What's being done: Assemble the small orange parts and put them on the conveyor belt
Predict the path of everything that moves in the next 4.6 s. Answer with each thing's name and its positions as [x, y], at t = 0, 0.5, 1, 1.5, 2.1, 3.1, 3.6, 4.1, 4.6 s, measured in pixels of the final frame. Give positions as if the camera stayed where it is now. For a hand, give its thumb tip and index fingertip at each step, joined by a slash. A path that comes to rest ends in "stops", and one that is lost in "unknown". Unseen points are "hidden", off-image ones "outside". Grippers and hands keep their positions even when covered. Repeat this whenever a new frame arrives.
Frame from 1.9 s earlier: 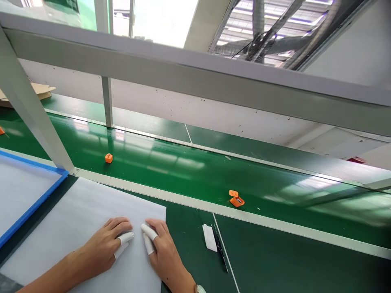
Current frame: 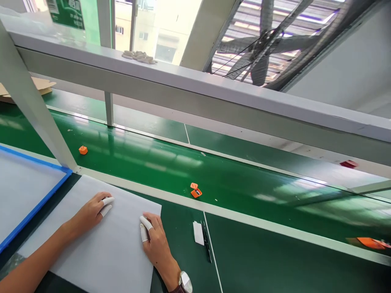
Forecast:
small orange plug adapter: [195, 191] [195, 191] [195, 191] [183, 191] [135, 229] [108, 226] [118, 223] [119, 221] [123, 222]
left hand: [104, 207]/[113, 204] [104, 208]/[111, 206] [115, 205]/[117, 209] [177, 191]/[171, 184] [130, 214]/[135, 210] [122, 221]/[126, 219] [125, 225]/[130, 217] [125, 228]/[131, 219] [124, 226]/[130, 215]
right hand: [145, 226]/[139, 217] [146, 222]/[139, 217] [146, 223]/[141, 219] [148, 224]/[142, 219] [147, 224]/[142, 216] [127, 231]/[124, 222] [133, 229]/[127, 220] [129, 228]/[128, 215] [129, 226]/[130, 213]

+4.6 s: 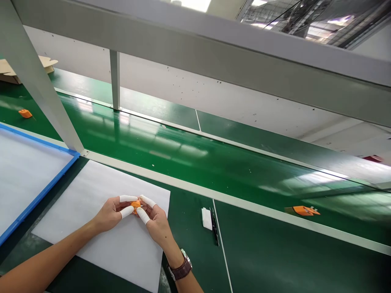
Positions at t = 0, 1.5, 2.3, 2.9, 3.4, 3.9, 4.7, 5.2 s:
small orange plug adapter: [136, 205] [84, 133] stops
left hand: [135, 209]/[139, 199] [135, 164]/[134, 155] [132, 201]/[142, 193] [131, 202]/[144, 198] [135, 203]/[145, 198] [130, 206]/[144, 198] [133, 202]/[143, 198] [133, 201]/[142, 200]
right hand: [139, 209]/[139, 196] [151, 208]/[145, 204] [154, 208]/[146, 203] [152, 207]/[148, 200] stops

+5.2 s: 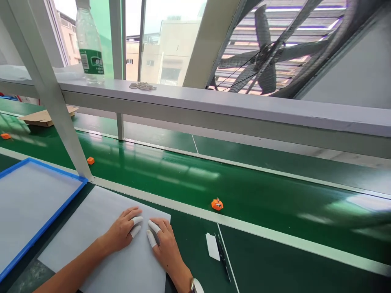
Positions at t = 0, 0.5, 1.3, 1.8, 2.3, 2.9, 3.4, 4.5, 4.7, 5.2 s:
small orange plug adapter: [217, 204] [217, 204] [199, 198] [178, 204] [136, 229] [130, 227] [135, 224] [136, 227] stops
left hand: [133, 224]/[142, 223] [133, 220]/[143, 218] [195, 199]/[191, 191] [174, 206]/[172, 197] [134, 230]/[142, 218] [136, 237]/[140, 223] [139, 234]/[140, 225] [139, 228]/[143, 223] [139, 227]/[141, 225] [138, 230]/[145, 222]
right hand: [152, 231]/[147, 222] [152, 232]/[148, 225] [151, 233]/[151, 230] [152, 234]/[149, 228] [151, 233]/[147, 221] [145, 232]/[142, 223] [148, 232]/[148, 221] [146, 235]/[142, 224] [144, 237]/[139, 224] [143, 237]/[137, 224]

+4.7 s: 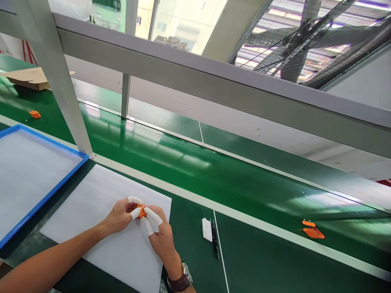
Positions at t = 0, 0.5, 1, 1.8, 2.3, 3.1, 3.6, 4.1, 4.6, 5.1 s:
small orange plug adapter: [141, 212] [146, 208] [160, 197] [160, 191] [159, 207] [155, 160] [130, 144] stops
left hand: [144, 208]/[145, 206] [143, 211]/[149, 203] [143, 213]/[150, 204] [143, 204]/[148, 200] [143, 210]/[142, 196] [147, 159]/[142, 149] [143, 212]/[150, 214] [146, 230]/[136, 236] [146, 224]/[138, 229] [137, 218]/[147, 216]
right hand: [148, 218]/[146, 208] [147, 217]/[143, 207] [146, 215]/[146, 201] [157, 211]/[153, 198] [158, 208]/[153, 202] [160, 210]/[154, 205] [159, 207]/[153, 203] stops

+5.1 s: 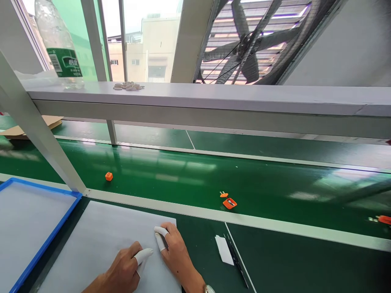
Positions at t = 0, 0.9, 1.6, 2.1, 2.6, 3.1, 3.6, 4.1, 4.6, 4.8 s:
small orange plug adapter: [229, 202] [229, 202] [229, 202] [200, 202] [194, 208] [146, 250] [132, 252] [136, 245] stops
left hand: [139, 258]/[150, 253] [146, 265]/[152, 266] [157, 234]/[162, 235] [192, 205]/[186, 200] [189, 204]/[183, 197] [139, 245]/[147, 238] [136, 245]/[142, 238] [138, 243]/[143, 233] [139, 247]/[145, 235] [140, 249]/[146, 236]
right hand: [163, 235]/[156, 232] [162, 236]/[154, 231] [160, 236]/[155, 233] [159, 236]/[155, 233] [158, 237]/[154, 231] [154, 243]/[150, 229] [146, 252]/[142, 243] [150, 250]/[143, 240] [144, 251]/[143, 232] [143, 250]/[141, 234]

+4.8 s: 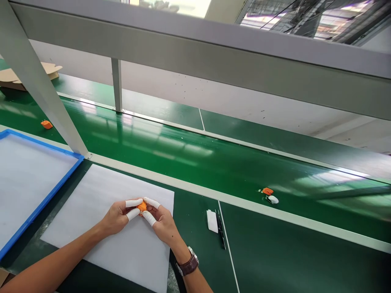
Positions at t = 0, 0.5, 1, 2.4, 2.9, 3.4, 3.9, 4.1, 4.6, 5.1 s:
small orange plug adapter: [142, 207] [150, 211] [148, 210] [130, 142] stops
left hand: [141, 210]/[147, 201] [140, 210]/[145, 201] [140, 209]/[143, 196] [142, 182]/[142, 177] [147, 206]/[142, 210] [145, 201]/[147, 204] [146, 206]/[143, 209] [146, 206]/[140, 209] [146, 202]/[146, 206] [146, 202]/[150, 201]
right hand: [144, 212]/[142, 198] [144, 214]/[142, 200] [157, 204]/[152, 196] [159, 206]/[152, 201] stops

